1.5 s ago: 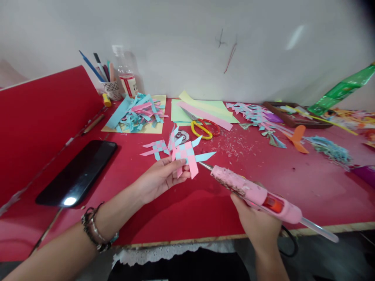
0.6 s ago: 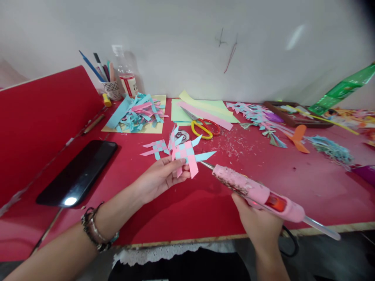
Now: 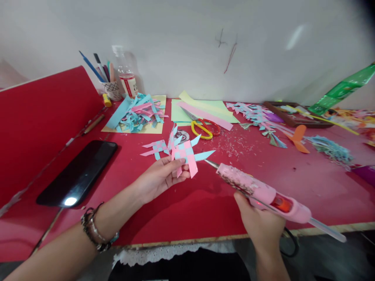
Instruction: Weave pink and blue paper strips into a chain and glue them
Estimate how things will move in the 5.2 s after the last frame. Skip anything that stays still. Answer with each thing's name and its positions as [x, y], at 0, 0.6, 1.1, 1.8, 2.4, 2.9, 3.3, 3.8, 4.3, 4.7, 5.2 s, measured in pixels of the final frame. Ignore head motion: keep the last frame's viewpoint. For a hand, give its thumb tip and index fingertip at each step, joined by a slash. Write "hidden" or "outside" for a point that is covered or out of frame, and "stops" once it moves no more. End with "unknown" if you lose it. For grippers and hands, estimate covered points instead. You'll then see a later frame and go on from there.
pink hot glue gun: [264, 194] [269, 184] [263, 146] [254, 148] stops
pink and blue woven paper chain: [180, 148] [177, 146] [174, 139] [146, 86] [137, 100] [143, 115] [148, 119] [149, 122] [153, 123] stops
small pink and blue woven paper piece: [158, 146] [158, 146] [158, 146] [158, 146] [155, 160] [197, 164] [207, 130] [208, 131] [207, 131] stops
left hand: [184, 161]/[183, 168] [182, 157]/[176, 168] [181, 150]/[174, 160] [159, 94]/[156, 103] [154, 114]/[152, 119] [154, 124]/[155, 128] [160, 129]/[159, 132] [167, 135]/[166, 142] [172, 137]/[173, 146] [174, 138]/[176, 145] [174, 138]/[176, 145]
right hand: [240, 187]/[240, 196] [245, 182]/[249, 185] [272, 153]/[268, 144] [231, 160]/[222, 163] [155, 161]/[151, 149] [198, 163]/[200, 162] [209, 138]/[205, 135] [205, 141]/[206, 142] [205, 141]/[207, 142] [205, 142]/[207, 143] [203, 144]/[206, 148]

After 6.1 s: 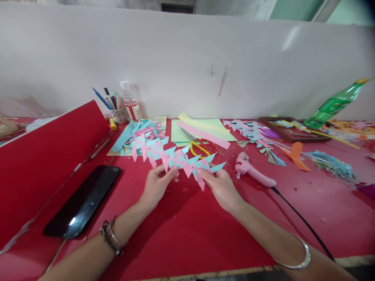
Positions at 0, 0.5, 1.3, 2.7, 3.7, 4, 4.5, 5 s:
pink and blue woven paper chain: [162, 151] [162, 152] [161, 152] [161, 150] [171, 159] stops

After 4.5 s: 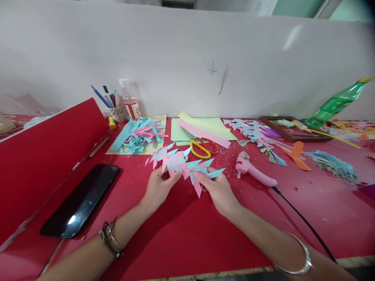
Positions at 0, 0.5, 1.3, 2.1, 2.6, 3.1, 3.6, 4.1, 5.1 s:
pink and blue woven paper chain: [169, 158] [168, 158] [168, 158] [174, 160] [176, 161] stops
small pink and blue woven paper piece: [200, 172] [200, 172] [195, 172] [195, 183] [197, 186] stops
left hand: [182, 171]/[181, 174] [181, 171]/[180, 174] [177, 168]/[177, 169] [180, 174]/[182, 172] [183, 176]/[185, 174] [184, 177]/[187, 175] stops
right hand: [196, 173]/[194, 175] [196, 173]/[196, 175] [205, 164]/[201, 170] [194, 182]/[190, 180] [192, 181]/[191, 182] stops

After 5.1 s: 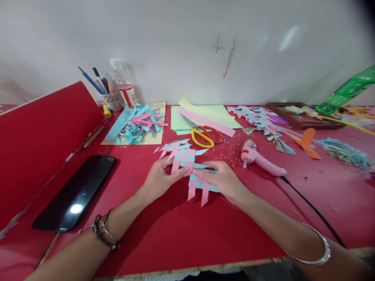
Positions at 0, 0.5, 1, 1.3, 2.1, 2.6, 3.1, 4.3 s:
small pink and blue woven paper piece: [200, 179] [201, 179] [194, 177] [196, 177] [198, 178] [198, 178] [198, 179] [188, 188]
left hand: [187, 168]/[189, 168] [188, 169]/[189, 169] [184, 163]/[184, 163] [185, 164]/[185, 166] [188, 166]/[188, 168] [189, 167]/[187, 169] [189, 167]/[186, 170] [182, 166]/[183, 163]
right hand: [193, 171]/[191, 172] [194, 171]/[193, 173] [193, 174]/[190, 172] [193, 174]/[190, 173] [200, 163]/[201, 174] [199, 165]/[196, 170] [196, 169]/[192, 169] [204, 158]/[199, 174]

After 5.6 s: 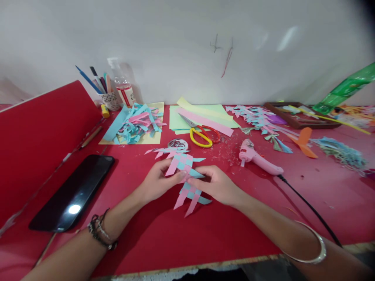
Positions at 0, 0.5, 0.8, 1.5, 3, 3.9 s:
pink and blue woven paper chain: [177, 157] [177, 155] [177, 154] [177, 154] [169, 151] [177, 151]
small pink and blue woven paper piece: [192, 188] [194, 185] [193, 183] [194, 184] [189, 175] [194, 180]
left hand: [187, 172]/[185, 173] [187, 170]/[186, 172] [186, 168]/[188, 167] [187, 171]/[184, 175] [174, 159]/[173, 160] [184, 165]/[184, 166]
right hand: [188, 180]/[190, 187] [190, 179]/[189, 185] [190, 178]/[185, 180] [190, 177]/[184, 179] [205, 155]/[201, 164] [191, 175]/[186, 176]

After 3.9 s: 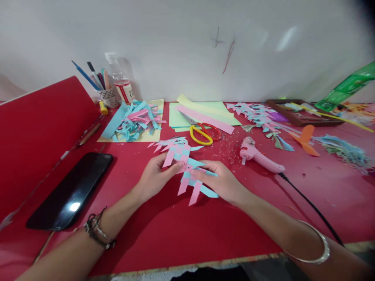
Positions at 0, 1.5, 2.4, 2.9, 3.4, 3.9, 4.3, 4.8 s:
left hand: [184, 163]/[183, 163] [186, 165]/[186, 166] [187, 168]/[184, 170] [187, 168]/[185, 169] [186, 166]/[184, 167] [186, 168]/[184, 169] [186, 168]/[182, 175] [183, 166]/[177, 177]

